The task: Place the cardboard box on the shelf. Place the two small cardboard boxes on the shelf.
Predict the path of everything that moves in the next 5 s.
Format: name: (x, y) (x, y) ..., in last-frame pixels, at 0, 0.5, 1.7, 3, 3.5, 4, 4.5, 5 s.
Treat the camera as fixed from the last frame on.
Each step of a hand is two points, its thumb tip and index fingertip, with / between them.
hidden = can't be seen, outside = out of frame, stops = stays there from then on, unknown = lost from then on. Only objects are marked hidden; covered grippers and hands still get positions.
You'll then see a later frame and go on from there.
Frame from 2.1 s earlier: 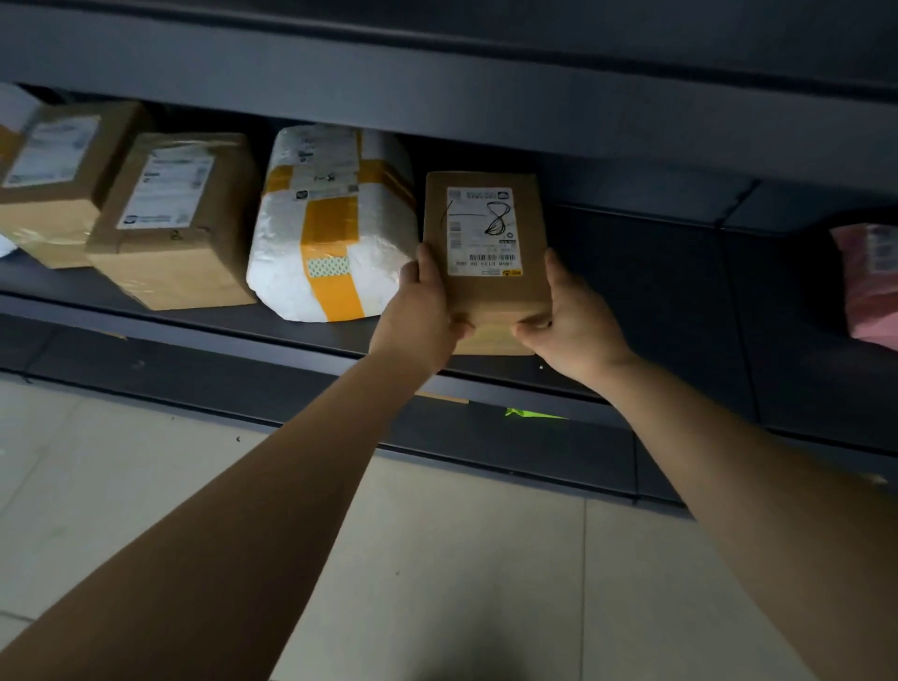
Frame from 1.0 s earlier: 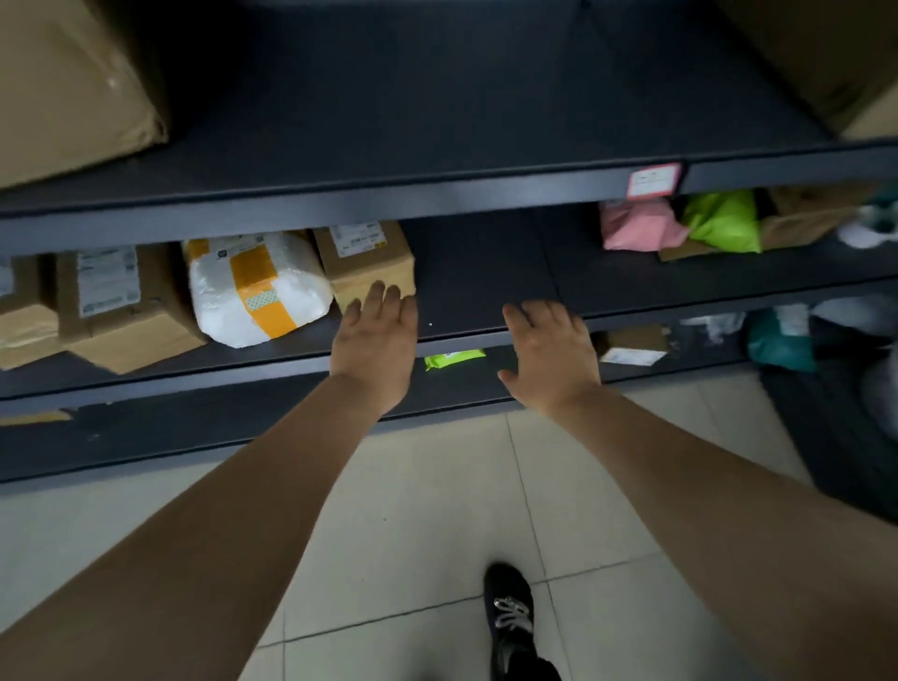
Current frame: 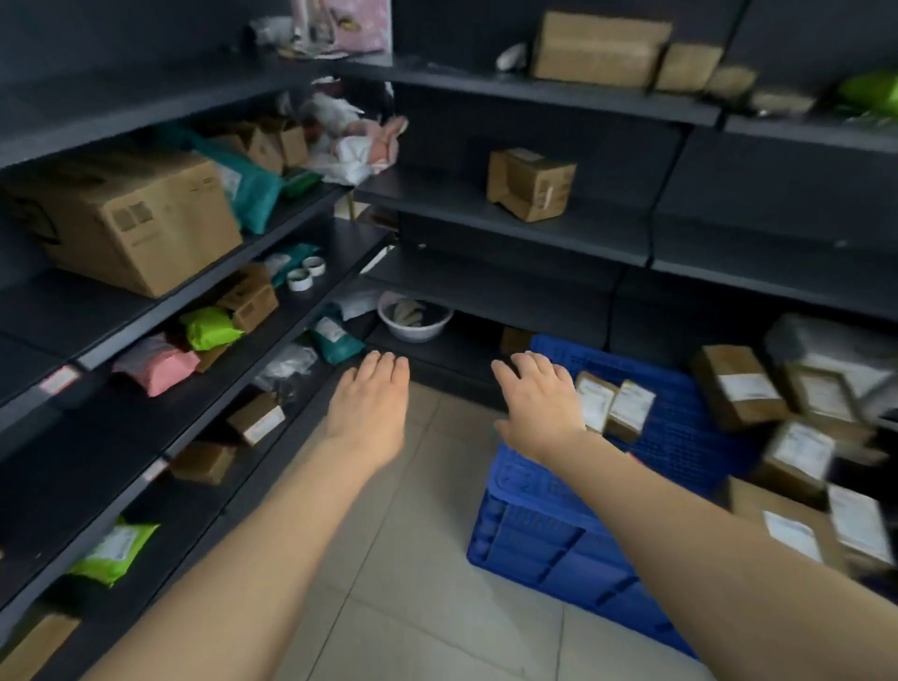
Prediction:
small flat box marked 1-7: (630, 410) (630, 410) (630, 410) (630, 410) (630, 404) (653, 425) (671, 432) (676, 391)
small box marked 1-7 with red sticker: (859, 527) (859, 527) (859, 527) (840, 486) (815, 471) (790, 476) (779, 471) (786, 425)
left hand: (400, 412)/(402, 342) (659, 389)/(667, 330) (815, 478)/(802, 440) (796, 479)/(763, 456) (667, 425)/(640, 392) (677, 435)/(641, 412) (690, 435)/(663, 433) (697, 399)/(666, 390)
right hand: (494, 411)/(494, 355) (761, 424)/(778, 368) (895, 521)/outside (822, 487)/(866, 477) (797, 473)/(838, 458) (796, 465)/(800, 472) (789, 464)/(790, 468) (796, 417)/(818, 420)

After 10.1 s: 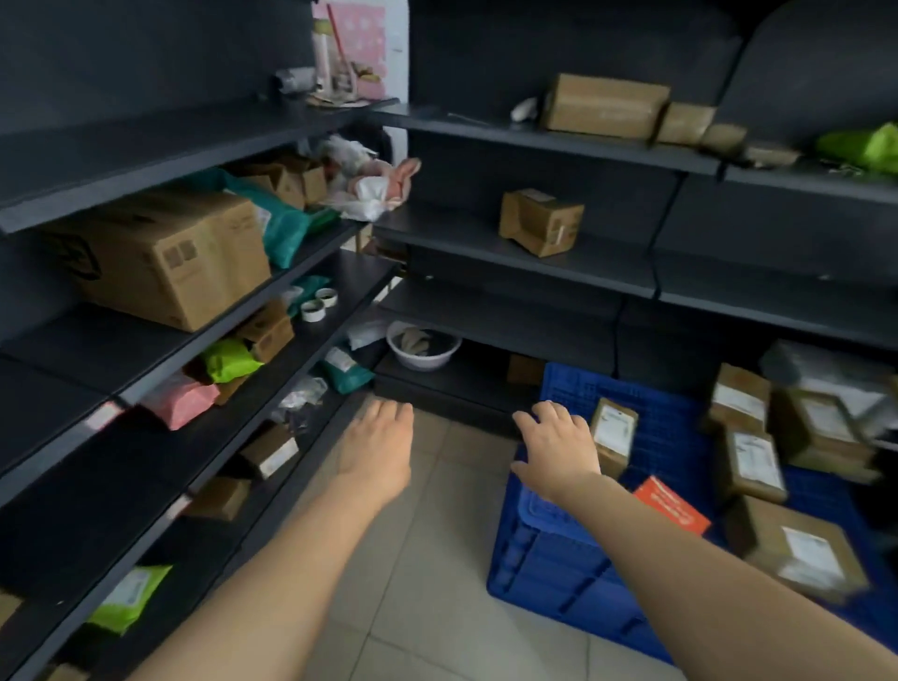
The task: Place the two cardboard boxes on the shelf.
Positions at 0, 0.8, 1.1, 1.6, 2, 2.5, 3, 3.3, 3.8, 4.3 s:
tall cardboard box with blue-white label: (612, 435) (612, 435) (612, 435) (616, 437) (672, 447) (687, 455) (675, 416) (634, 390) (520, 367) (312, 399)
tall cardboard box with blue-white label marked 1-6: (751, 465) (751, 465) (751, 465) (751, 465) (751, 465) (747, 458) (733, 411) (692, 370) (588, 332) (396, 329)
left hand: (404, 450)/(407, 394) (608, 430)/(602, 396) (612, 433)/(603, 407) (618, 450)/(599, 432) (680, 456)/(660, 437) (695, 463)/(674, 444) (687, 421)/(666, 407) (657, 394)/(626, 389) (549, 384)/(510, 375) (329, 415)/(277, 402)
right hand: (508, 454)/(516, 408) (677, 455)/(682, 435) (665, 454)/(670, 438) (642, 447)/(639, 434) (711, 436)/(713, 421) (742, 459)/(757, 467) (749, 417)/(746, 412) (710, 380)/(704, 369) (603, 354)/(585, 318) (424, 344)/(394, 315)

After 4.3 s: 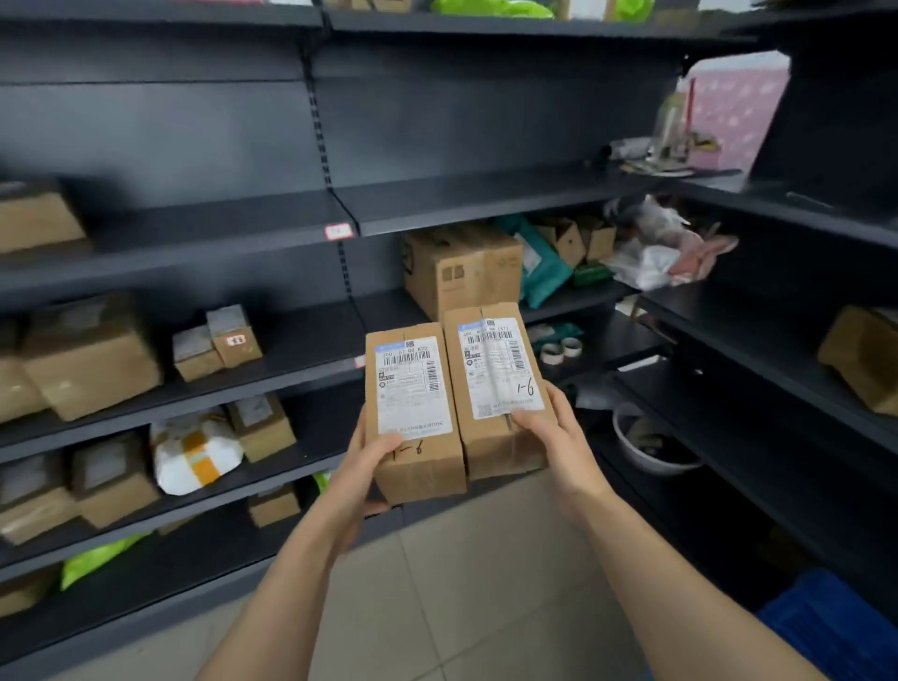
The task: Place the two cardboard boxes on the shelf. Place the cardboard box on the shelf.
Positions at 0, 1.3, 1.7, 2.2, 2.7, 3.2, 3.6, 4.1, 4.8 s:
tall cardboard box with blue-white label: (414, 409) (103, 183) (104, 205) (108, 198) stops
tall cardboard box with blue-white label marked 1-6: (497, 388) (182, 166) (173, 189) stops
left hand: (406, 426)/(389, 396) (73, 167)/(76, 185) (72, 164)/(79, 191) (108, 193)/(77, 160) (112, 193)/(81, 155) (159, 228)/(152, 180) (255, 280)/(261, 232) (434, 398)/(458, 337) outside
right hand: (510, 414)/(517, 377) (182, 146)/(193, 143) (164, 152)/(175, 159) (148, 191)/(160, 156) (157, 189)/(154, 145) (220, 224)/(226, 181) (321, 285)/(341, 251) (525, 445)/(568, 393) outside

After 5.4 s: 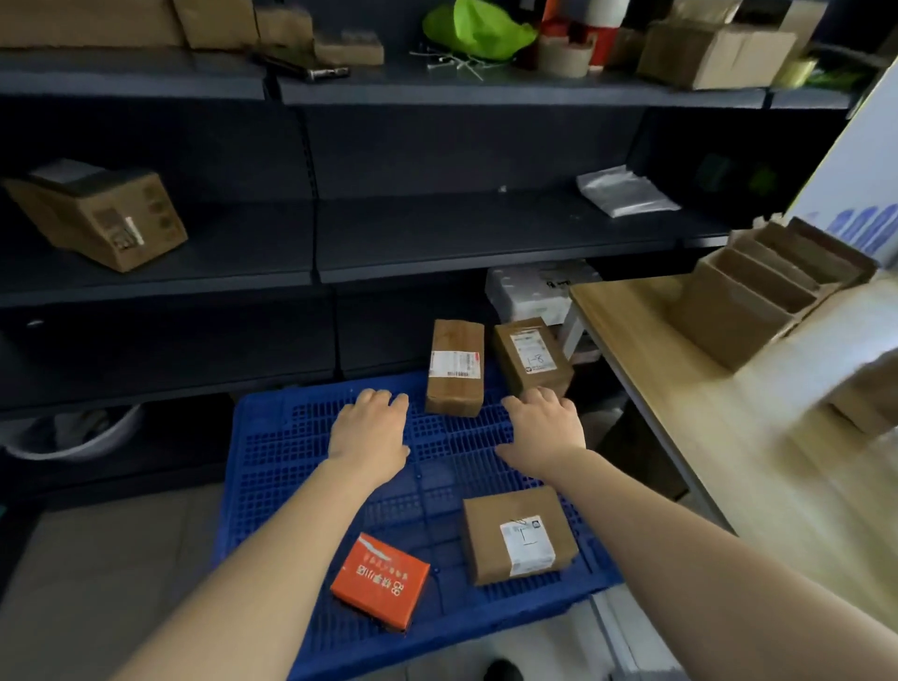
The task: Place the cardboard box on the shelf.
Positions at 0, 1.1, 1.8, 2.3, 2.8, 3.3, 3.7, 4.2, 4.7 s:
taped cardboard box with red-white label marked 1-6: (456, 366) (454, 362) (356, 332) outside hidden hidden hidden hidden hidden
left hand: (410, 441)/(402, 384) (443, 392)/(430, 382) (356, 387)/(328, 371) outside unknown
right hand: (493, 443)/(504, 398) (464, 392)/(473, 385) (389, 367)/(394, 341) (47, 509)/(33, 445) unknown

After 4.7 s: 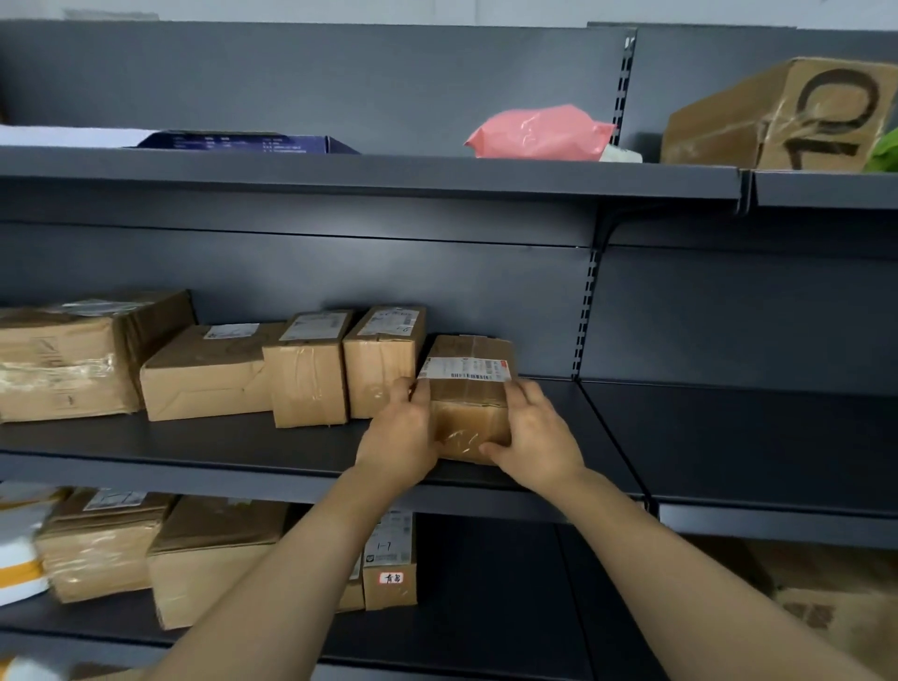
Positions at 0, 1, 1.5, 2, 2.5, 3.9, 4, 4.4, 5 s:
left hand: (442, 444)/(427, 377) outside/(778, 641) unknown
right hand: (477, 443)/(503, 375) outside unknown

